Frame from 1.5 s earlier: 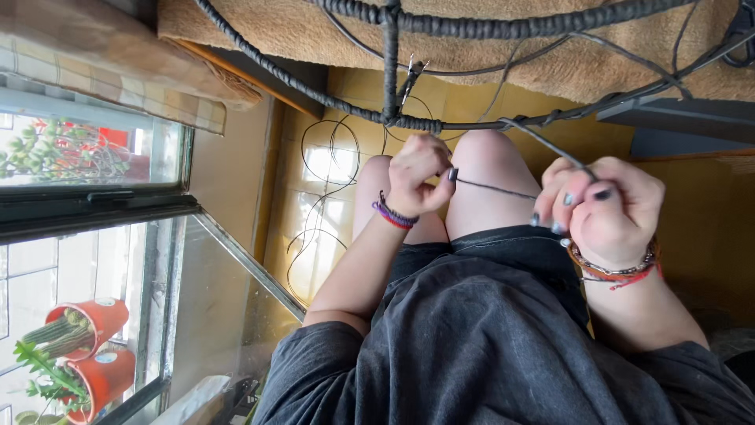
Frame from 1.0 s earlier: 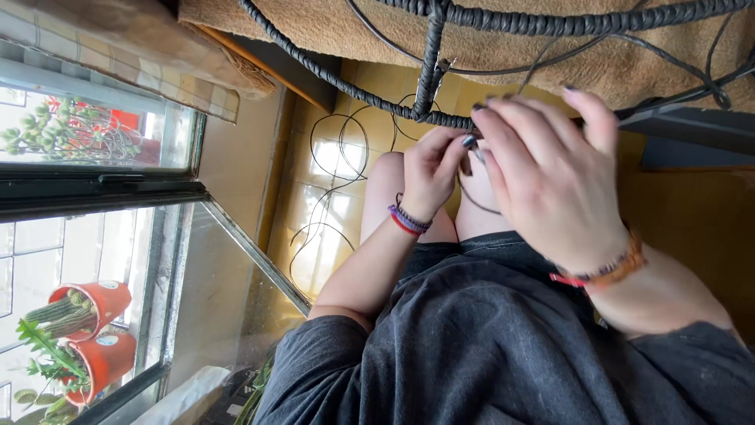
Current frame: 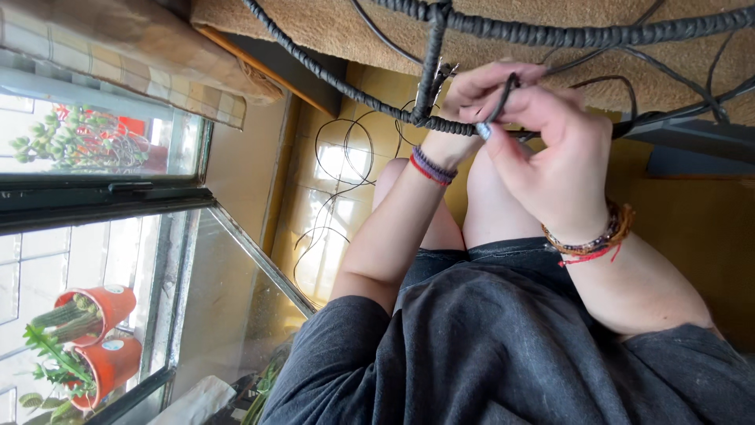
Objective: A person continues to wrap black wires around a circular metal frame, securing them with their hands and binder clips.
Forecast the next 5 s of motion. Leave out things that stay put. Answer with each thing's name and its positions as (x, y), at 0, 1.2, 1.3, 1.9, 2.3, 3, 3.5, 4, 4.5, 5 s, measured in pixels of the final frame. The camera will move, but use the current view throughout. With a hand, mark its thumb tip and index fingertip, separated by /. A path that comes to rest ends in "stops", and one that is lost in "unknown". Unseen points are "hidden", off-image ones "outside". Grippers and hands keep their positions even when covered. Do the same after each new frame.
long black cord: (508, 90) (478, 143) (481, 116) (500, 100) (492, 93) (513, 140) (504, 172) (484, 170) (458, 163) (426, 171)
left hand: (508, 103)/(536, 76) (471, 147)/(489, 153) (478, 100)/(497, 117) (452, 151)/(463, 163) (483, 122)/(482, 122) (482, 188)/(489, 189) (478, 185)/(486, 178) (482, 190)/(478, 185) (457, 194)/(450, 184) (426, 187)/(427, 190)
right hand: (490, 123)/(480, 122) (506, 141)/(504, 146) (504, 139)/(503, 143) (510, 137)/(480, 126) (503, 163)/(496, 113) (491, 151)/(491, 125) (547, 206)/(540, 206) outside/(744, 189) outside outside

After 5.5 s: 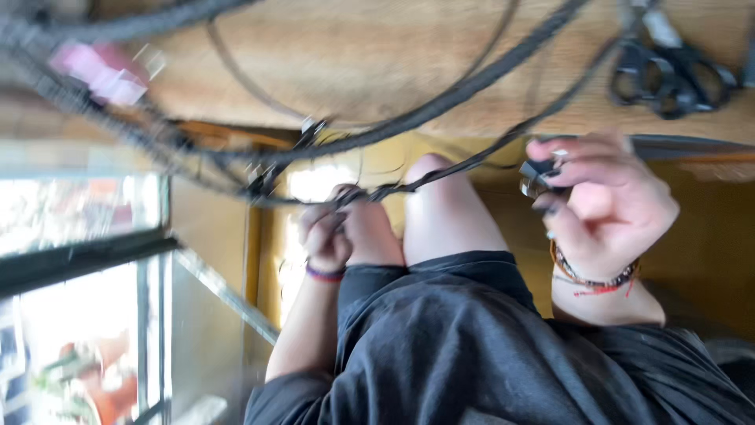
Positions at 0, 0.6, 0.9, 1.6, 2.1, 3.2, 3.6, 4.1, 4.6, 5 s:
long black cord: (340, 203) (375, 226) (367, 231) (308, 250) (385, 196) (399, 230) (410, 289) (378, 266) (420, 252) (383, 289)
black binder clip: (540, 175) (286, 235) (287, 233) (252, 247) stops
left hand: (335, 233)/(343, 220) (353, 244)/(368, 231) (350, 246)/(365, 229) (304, 263)/(306, 248) (305, 299)/(286, 301) (370, 330)/(396, 281) (381, 313)/(395, 291) (382, 295)/(405, 291) (354, 321)/(381, 306) (359, 329)/(379, 304)
right hand: (537, 194)/(552, 184) (324, 207)/(318, 210) (333, 207)/(322, 206) (285, 246)/(302, 242) (425, 219)/(445, 198) (428, 304)/(417, 303) (438, 302)/(423, 304) (405, 266)/(397, 254) (528, 121)/(530, 109) (387, 289)/(385, 269)

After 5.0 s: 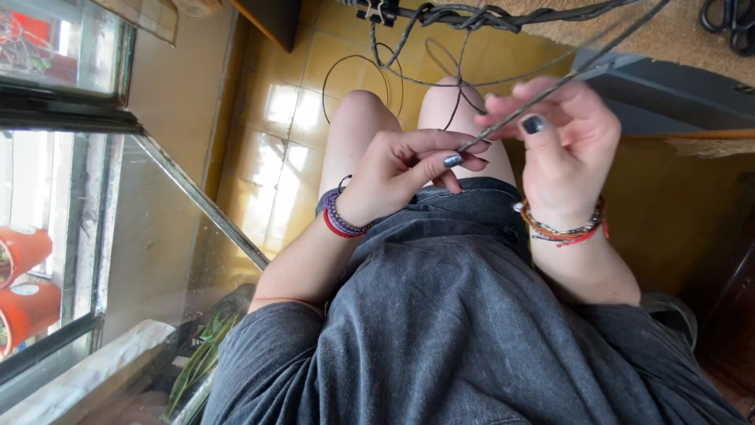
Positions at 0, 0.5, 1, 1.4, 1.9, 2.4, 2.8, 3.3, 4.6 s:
long black cord: (507, 122) (528, 130) (513, 127) (513, 126) (514, 122) (471, 123) (564, 97) (487, 153) (534, 160)
left hand: (456, 163)/(480, 147) (477, 194)/(491, 180) (476, 171)/(491, 160) (478, 169)/(490, 161) (468, 146)/(478, 146) (465, 132)/(504, 101) (407, 131)/(437, 118) (423, 128)/(425, 132) (464, 175)/(478, 175)
right hand: (523, 116)/(519, 100) (594, 72)/(584, 58) (514, 110)/(506, 107) (536, 92)/(515, 100) (570, 82)/(556, 56) (457, 147)/(462, 147) (587, 146)/(577, 93) (560, 138)/(540, 126) (489, 191)/(472, 138)

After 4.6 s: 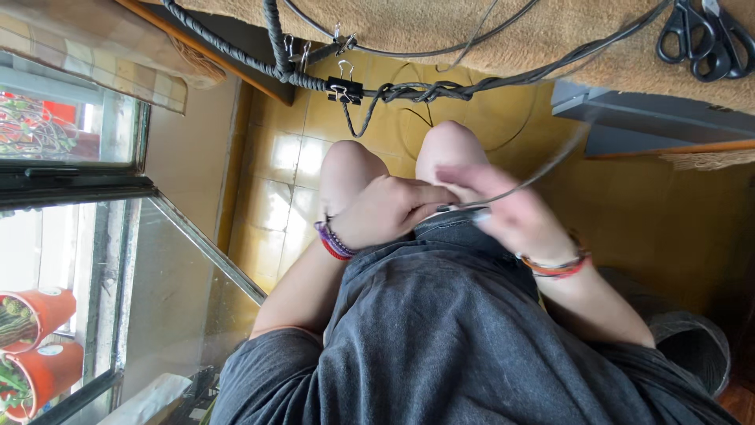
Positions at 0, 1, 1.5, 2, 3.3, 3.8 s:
long black cord: (507, 194) (508, 221) (493, 159) (546, 145) (466, 206) (504, 185)
left hand: (445, 212)/(459, 210) (421, 197)/(437, 198) (399, 191)/(421, 191) (438, 196)/(453, 167) (420, 152)/(445, 131) (475, 229)/(471, 218)
right hand: (469, 225)/(447, 179) (542, 185)/(511, 150) (566, 116)/(547, 108) (639, 38)/(629, 28) outside/(624, 8) (601, 182)/(469, 156)

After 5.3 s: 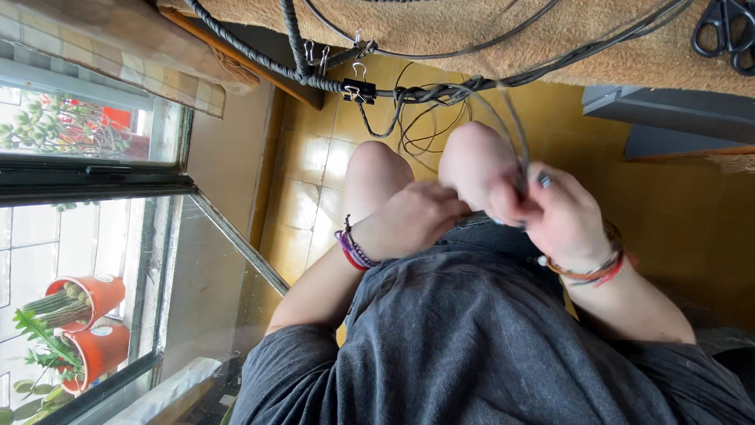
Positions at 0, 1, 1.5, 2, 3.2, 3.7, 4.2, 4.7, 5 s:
long black cord: (519, 153) (484, 155) (480, 156) (467, 177) (658, 181) (540, 158) (522, 180) (563, 192) (521, 152)
left hand: (464, 226)/(471, 220) (457, 202)/(496, 175) (467, 222)/(516, 193) (441, 209)/(475, 157) (335, 147)/(397, 166) (469, 181)/(489, 136) (444, 192)/(469, 177) (525, 226)/(485, 244) (500, 219)/(531, 149)
right hand: (539, 179)/(536, 214) (479, 224)/(482, 226) (483, 244)/(475, 243) (468, 248)/(476, 249) (680, 194)/(634, 200) (540, 214)/(519, 218) (534, 193)/(518, 186) (617, 233)/(534, 149) (517, 192)/(518, 186)

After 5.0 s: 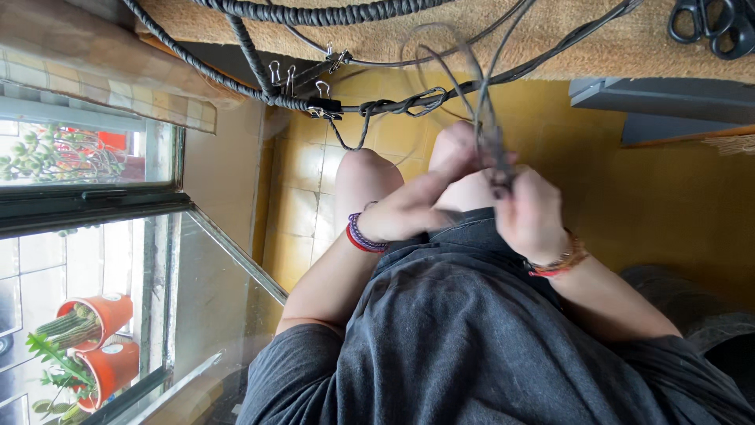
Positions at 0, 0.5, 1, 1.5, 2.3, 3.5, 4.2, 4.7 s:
long black cord: (495, 153) (520, 183) (539, 180) (456, 162) (523, 158) (508, 144) (466, 175) (475, 145)
left hand: (473, 225)/(501, 152) (474, 221)/(478, 176) (480, 232)/(487, 225) (450, 209)/(491, 174) (467, 215)/(468, 215) (453, 223)/(464, 225) (433, 169)/(469, 158) (475, 157)/(490, 145)
right hand: (498, 192)/(499, 185) (505, 190)/(494, 198) (543, 212)/(629, 129) (466, 214)/(467, 213) (521, 183)/(497, 199) (563, 200)/(480, 150) (484, 239)/(462, 238) (526, 177)/(495, 143)

